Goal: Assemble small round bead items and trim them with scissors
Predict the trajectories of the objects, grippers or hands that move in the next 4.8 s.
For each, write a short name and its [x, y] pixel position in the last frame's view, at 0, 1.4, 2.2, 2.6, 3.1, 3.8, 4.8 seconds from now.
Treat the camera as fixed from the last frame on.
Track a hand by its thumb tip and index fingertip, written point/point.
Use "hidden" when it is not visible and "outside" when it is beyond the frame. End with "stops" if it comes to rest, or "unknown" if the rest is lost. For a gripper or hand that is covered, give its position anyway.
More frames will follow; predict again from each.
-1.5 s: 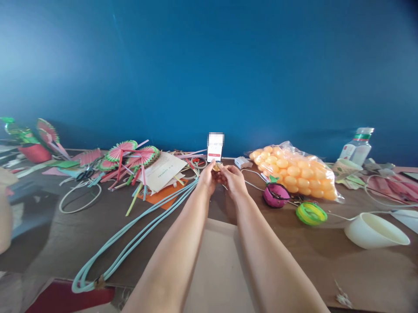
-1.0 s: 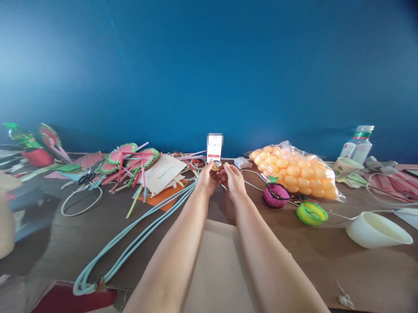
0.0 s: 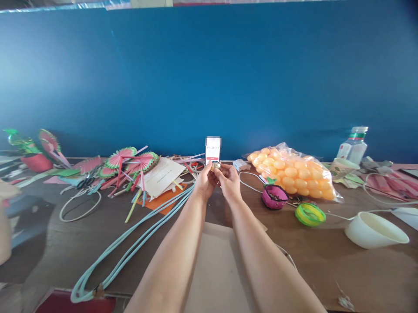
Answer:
small round gold metal piece: [215, 166] [221, 157] [220, 155] [223, 157] [227, 160] [224, 160] [206, 172]
small hammer with wooden handle: hidden [229, 185] [229, 185] [229, 185] [229, 185] [229, 185] [235, 201]
left hand: [211, 159]/[219, 162] [207, 150]/[219, 151] [213, 150]/[225, 149] [219, 155]/[223, 145] [223, 158]/[227, 149] [221, 155]/[228, 150] [202, 167]/[206, 168]
right hand: [216, 168]/[220, 167] [227, 165]/[228, 150] [237, 154]/[228, 149] [223, 168]/[222, 168] [239, 154]/[229, 153] [235, 158]/[227, 154] [224, 190]/[225, 186]

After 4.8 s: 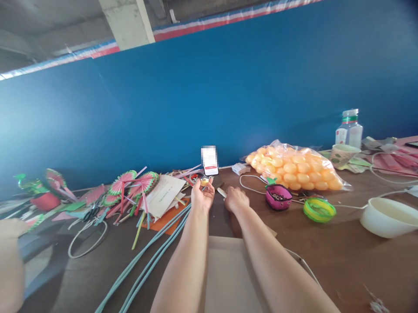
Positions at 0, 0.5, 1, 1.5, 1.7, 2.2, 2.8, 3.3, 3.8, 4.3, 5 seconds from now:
small hammer with wooden handle: [240, 207] [227, 182] [238, 191] [236, 193] stops
left hand: [200, 179]/[205, 178] [193, 181]/[195, 181] [194, 177]/[197, 178] stops
right hand: [226, 198]/[227, 193] [224, 178]/[223, 175] [222, 182]/[222, 175] [218, 181]/[217, 175] [219, 180]/[217, 173] [218, 180]/[216, 173] [217, 180]/[215, 174] [217, 179]/[215, 172] [216, 182]/[213, 176] stops

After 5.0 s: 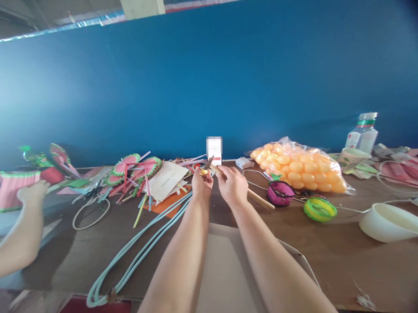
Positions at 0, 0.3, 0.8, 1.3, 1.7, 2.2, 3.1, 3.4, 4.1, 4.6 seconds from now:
small hammer with wooden handle: [238, 184] [239, 184] [239, 185] [250, 204] [246, 205] [236, 206] stops
left hand: [198, 168]/[203, 169] [198, 168]/[202, 169] [197, 168]/[202, 169] [198, 166]/[203, 168] [201, 167]/[206, 170] [203, 168]/[209, 171] stops
right hand: [221, 173]/[218, 167] [222, 172]/[219, 166] [224, 173]/[222, 167] [225, 188]/[225, 189] [222, 179]/[219, 178] [252, 164]/[250, 167] [285, 195]/[281, 196] [286, 194]/[280, 196] [279, 179]/[279, 182] [219, 167]/[223, 167]

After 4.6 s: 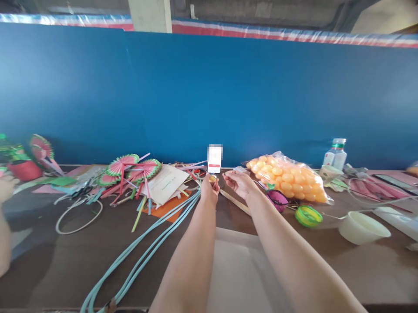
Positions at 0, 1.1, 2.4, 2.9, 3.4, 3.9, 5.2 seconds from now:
right hand: [224, 174]/[228, 174] [221, 184]/[221, 178] [223, 178]/[224, 176] [227, 173]/[228, 173] [230, 171]/[233, 172] [234, 171]/[237, 172] [233, 170]/[236, 172]

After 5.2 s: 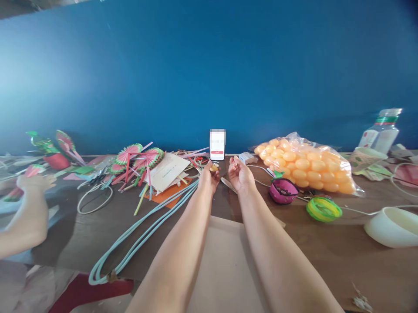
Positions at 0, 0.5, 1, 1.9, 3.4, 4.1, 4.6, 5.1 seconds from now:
left hand: [210, 161]/[215, 164] [211, 159]/[216, 162] [209, 157]/[217, 158] [207, 154]/[217, 159] [211, 152]/[220, 158] stops
right hand: [233, 156]/[236, 159] [228, 154]/[231, 159] [225, 157]/[227, 159] [221, 161]/[223, 162] stops

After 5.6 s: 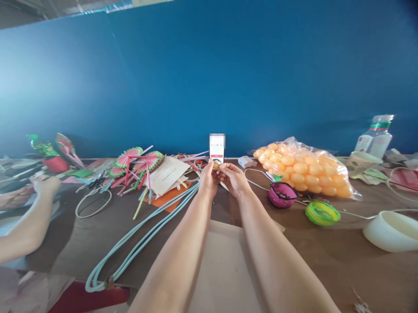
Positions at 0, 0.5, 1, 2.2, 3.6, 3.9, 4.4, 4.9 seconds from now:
small round gold metal piece: [216, 165] [217, 165] [217, 165] [217, 166] [201, 170] [205, 170] [207, 170] [208, 169]
small hammer with wooden handle: [225, 186] [225, 186] [225, 186] [225, 186] [244, 193] [239, 187] stops
left hand: [212, 156]/[218, 163] [213, 157]/[219, 162] [212, 157]/[219, 163] [213, 158]/[218, 163] [196, 166]/[199, 168] [200, 165]/[204, 168] [200, 165]/[206, 169] [203, 164]/[208, 168]
right hand: [220, 166]/[222, 168] [222, 164]/[224, 167] [221, 165]/[223, 168] [219, 165]/[224, 167] [227, 177]/[227, 173] [222, 171]/[221, 165] stops

